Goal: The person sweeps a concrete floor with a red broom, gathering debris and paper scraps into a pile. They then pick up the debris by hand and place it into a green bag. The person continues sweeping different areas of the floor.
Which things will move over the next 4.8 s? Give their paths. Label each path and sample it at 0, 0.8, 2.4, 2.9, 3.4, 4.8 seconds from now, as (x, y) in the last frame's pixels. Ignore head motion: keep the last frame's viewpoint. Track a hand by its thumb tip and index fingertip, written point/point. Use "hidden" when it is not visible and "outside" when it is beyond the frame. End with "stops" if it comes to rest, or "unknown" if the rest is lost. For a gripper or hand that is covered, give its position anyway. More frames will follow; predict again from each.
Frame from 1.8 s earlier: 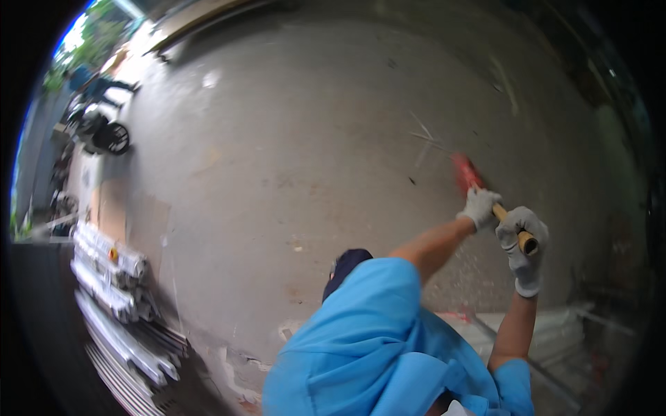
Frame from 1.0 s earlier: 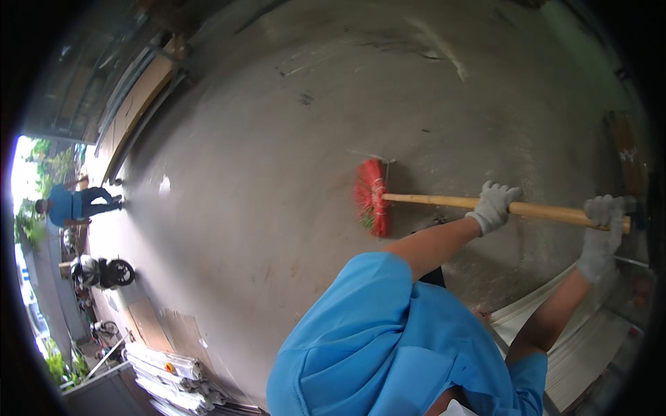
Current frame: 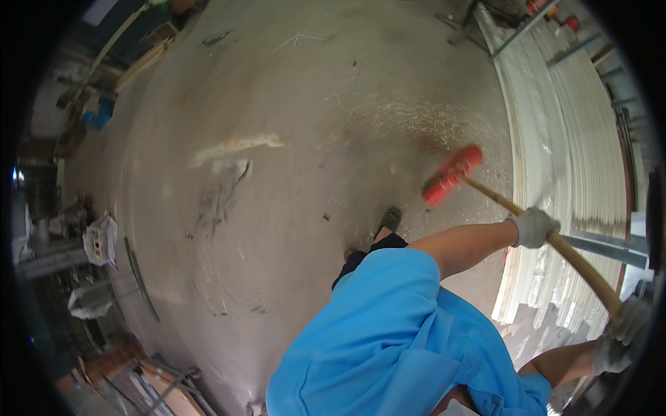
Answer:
red broom with wooden handle: (502, 201) (399, 30) outside outside outside outside
bunch of thin white strips: (300, 38) (300, 38) (300, 38) (300, 38) outside outside
left hand: (544, 240)/(549, 233) (421, 58)/(423, 54) outside outside outside outside

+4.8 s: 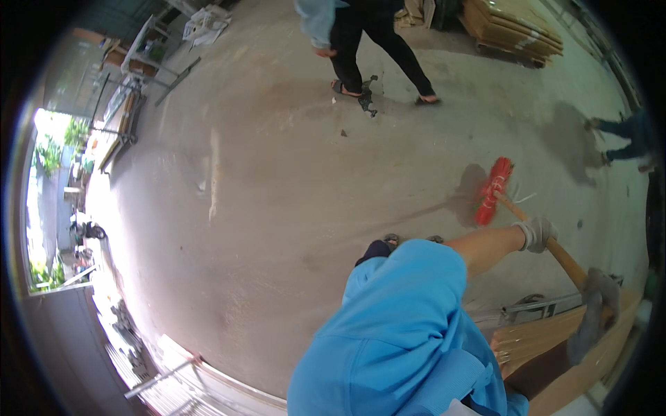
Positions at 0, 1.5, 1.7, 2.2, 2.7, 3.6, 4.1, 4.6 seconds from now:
red broom with wooden handle: (523, 217) (479, 39) (399, 37) (492, 18) outside outside outside outside
left hand: (545, 245)/(551, 244) (517, 74)/(524, 70) (424, 61)/(427, 58) (522, 48)/(525, 48) outside outside outside outside

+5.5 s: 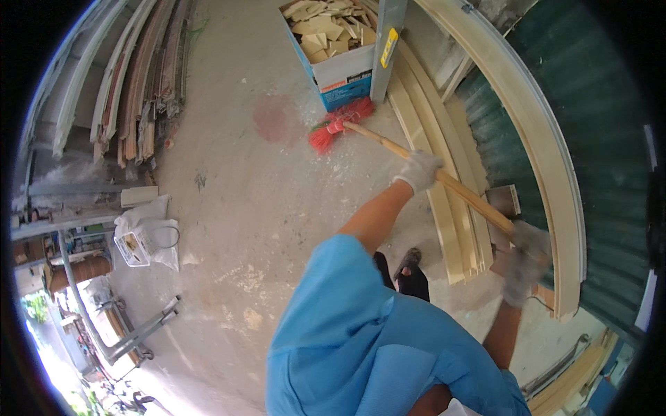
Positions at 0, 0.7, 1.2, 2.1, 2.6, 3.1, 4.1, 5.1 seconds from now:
red broom with wooden handle: (404, 154) (398, 150) (407, 154) (418, 184) (415, 177) (434, 216) (406, 265) (381, 343)
left hand: (434, 175)/(439, 168) (424, 184)/(430, 183) (421, 188)/(428, 187) (426, 228)/(431, 224) (429, 219)/(434, 217) (441, 263)/(451, 264) (408, 281)/(421, 275) (389, 339)/(397, 337)
right hand: (537, 238)/(533, 246) (533, 259)/(522, 271) (507, 275)/(497, 280) (506, 332)/(497, 333) (515, 327)/(512, 326) (530, 415)/(520, 403) (460, 375)/(456, 372) outside

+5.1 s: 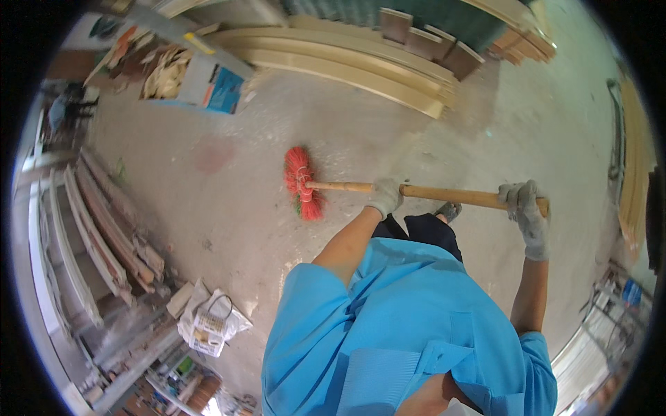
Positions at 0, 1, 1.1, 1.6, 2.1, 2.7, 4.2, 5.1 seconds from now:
red broom with wooden handle: (369, 187) (557, 152) (566, 148) (584, 116) (596, 108) (597, 104) (609, 68) hidden
left hand: (400, 191)/(407, 183) (568, 176)/(569, 174) (578, 174)/(580, 172) (590, 139)/(591, 138) (598, 124)/(598, 123) (613, 116)/(612, 113) unknown
right hand: (531, 194)/(525, 206) (649, 194)/(645, 200) unknown

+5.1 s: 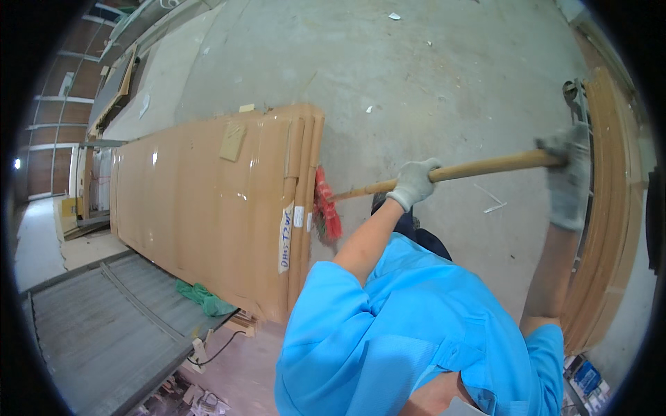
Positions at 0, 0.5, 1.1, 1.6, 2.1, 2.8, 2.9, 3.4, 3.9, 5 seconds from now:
red broom with wooden handle: (395, 184) (428, 34) (509, 46) (555, 58) (561, 187) (519, 41) (516, 31) (512, 36) outside outside
bunch of thin white strips: (492, 201) (492, 201) (492, 201) (492, 201) (510, 138) (515, 22) outside (463, 11) stops
white paper scrap: (394, 17) (394, 17) (394, 17) (394, 17) (394, 17) (394, 17) (394, 17) (394, 17) outside (449, 9)
left hand: (434, 179)/(438, 169) (452, 55)/(453, 50) (513, 82)/(523, 77) (559, 99)/(564, 92) (570, 213)/(569, 215) (514, 64)/(518, 65) (517, 64)/(523, 65) (521, 72)/(525, 75) outside outside
right hand: (580, 140)/(569, 141) (534, 9)/(529, 16) unknown

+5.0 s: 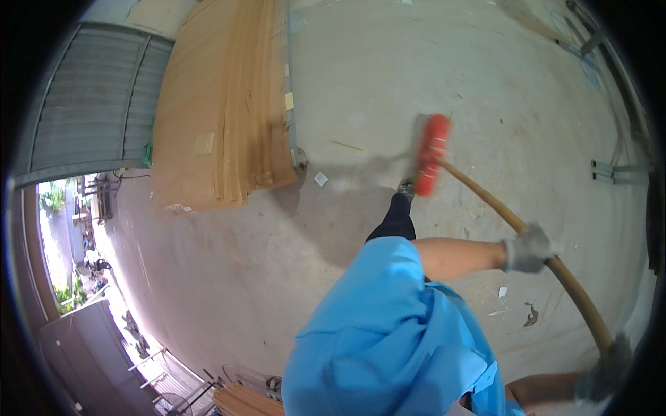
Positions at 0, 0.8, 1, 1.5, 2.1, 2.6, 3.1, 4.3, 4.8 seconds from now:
red broom with wooden handle: (505, 212) (477, 100) (527, 102) (422, 2) (319, 80) (309, 80) (304, 82) (332, 64) (447, 36)
thin yellow strip: (453, 123) (453, 123) (453, 123) (453, 123) (470, 126) (466, 125) (453, 120) (470, 141) outside
thin yellow strip: (348, 146) (348, 146) (348, 146) (348, 146) (348, 146) (348, 146) (439, 144) (462, 169) outside
left hand: (540, 256)/(547, 255) (510, 129)/(514, 123) (556, 134)/(559, 131) (432, 5)/(430, 3) outside outside/(243, 2) (247, 0)/(239, 4) (278, 9)/(277, 13) (451, 35)/(449, 32)
right hand: (624, 317)/(624, 303) (617, 117)/(610, 125) unknown

